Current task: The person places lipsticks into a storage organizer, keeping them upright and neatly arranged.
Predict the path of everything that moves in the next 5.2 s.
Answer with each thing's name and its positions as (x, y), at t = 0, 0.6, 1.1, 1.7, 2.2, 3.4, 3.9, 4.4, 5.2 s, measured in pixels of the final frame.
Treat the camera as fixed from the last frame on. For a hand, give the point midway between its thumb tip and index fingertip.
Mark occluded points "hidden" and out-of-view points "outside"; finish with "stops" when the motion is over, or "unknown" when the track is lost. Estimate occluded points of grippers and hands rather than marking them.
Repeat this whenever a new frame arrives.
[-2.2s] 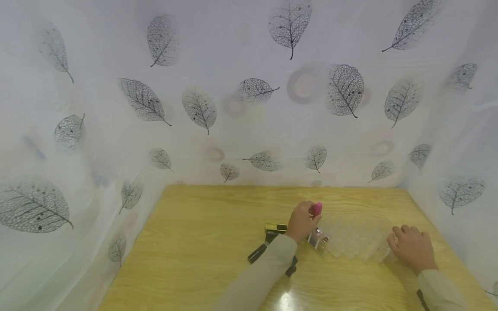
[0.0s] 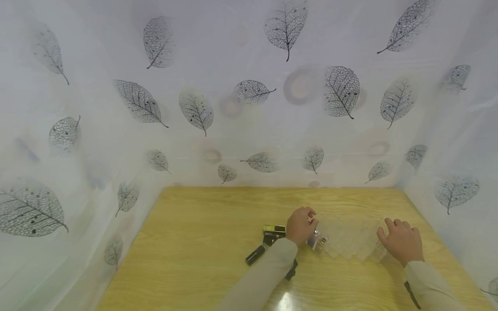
black lipstick with silver end: (255, 255) (255, 255) (255, 255) (255, 255) hidden (257, 253) (258, 253) (259, 252) (265, 239)
left hand: (316, 218) (317, 220) (317, 221) (311, 228) (279, 239) (257, 254) (257, 256) (256, 256) (266, 242)

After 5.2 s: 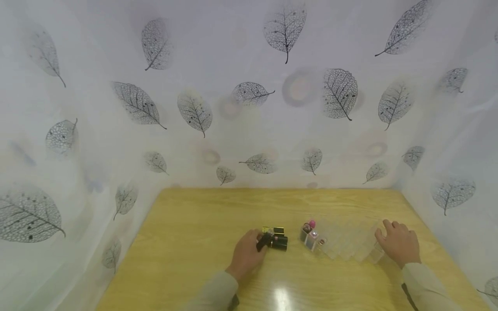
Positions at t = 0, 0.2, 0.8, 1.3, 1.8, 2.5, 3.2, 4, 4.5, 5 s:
black lipstick with silver end: (264, 241) (265, 239) (271, 234) (284, 227) (300, 219) (317, 215) (323, 218) (325, 221) (326, 224) (326, 226)
left hand: (265, 243) (266, 241) (275, 235) (286, 227) (303, 220) (320, 216) (326, 219) (327, 223) (327, 225) (325, 227)

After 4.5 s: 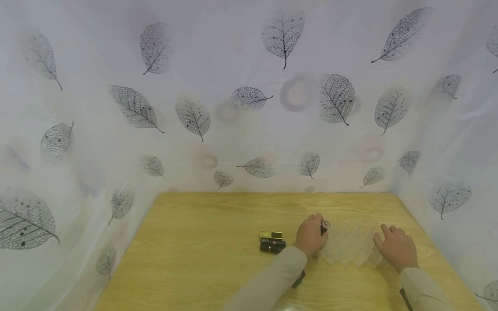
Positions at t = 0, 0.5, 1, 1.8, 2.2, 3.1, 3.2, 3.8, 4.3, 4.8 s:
plain black lipstick: (272, 249) (272, 249) (272, 249) (272, 249) (272, 249) (272, 249) (272, 249) (272, 249) (284, 255) (282, 256)
left hand: (325, 229) (323, 231) (321, 233) (323, 232) (324, 236) (284, 247) (280, 249) (273, 249) stops

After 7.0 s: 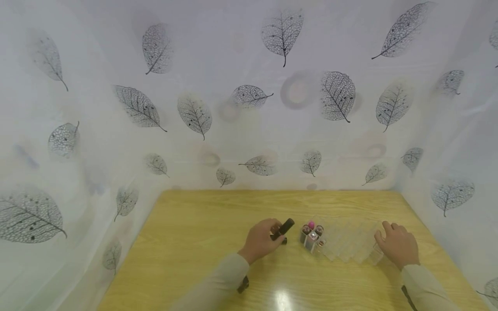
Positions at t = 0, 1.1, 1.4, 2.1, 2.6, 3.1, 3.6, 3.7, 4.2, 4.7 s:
plain black lipstick: (283, 229) (301, 226) (311, 227) (326, 224) (332, 225) (333, 225) (332, 228) stops
left hand: (283, 234) (303, 231) (313, 233) (328, 227) (333, 228) (334, 228) (333, 231) stops

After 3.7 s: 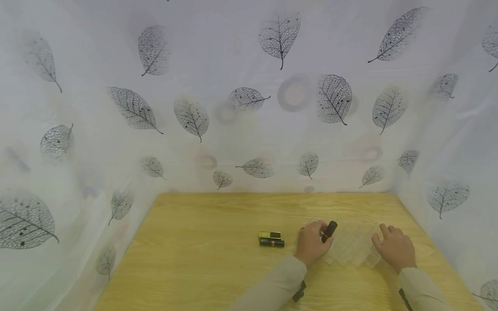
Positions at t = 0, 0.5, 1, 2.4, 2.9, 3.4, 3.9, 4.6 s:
plain black lipstick: (329, 232) (330, 233) (330, 233) (330, 235) (329, 236) (326, 239) stops

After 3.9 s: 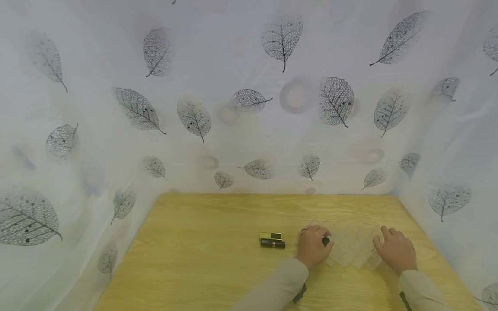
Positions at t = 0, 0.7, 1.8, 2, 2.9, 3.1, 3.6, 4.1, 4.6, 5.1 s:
black lipstick with red band: (273, 244) (273, 244) (273, 244) (273, 244) (281, 245) (281, 245) (280, 249) (280, 251) stops
left hand: (332, 239) (328, 235) (292, 242) (284, 242) (278, 244) (278, 244) (278, 246) (277, 249) (277, 253) (274, 254)

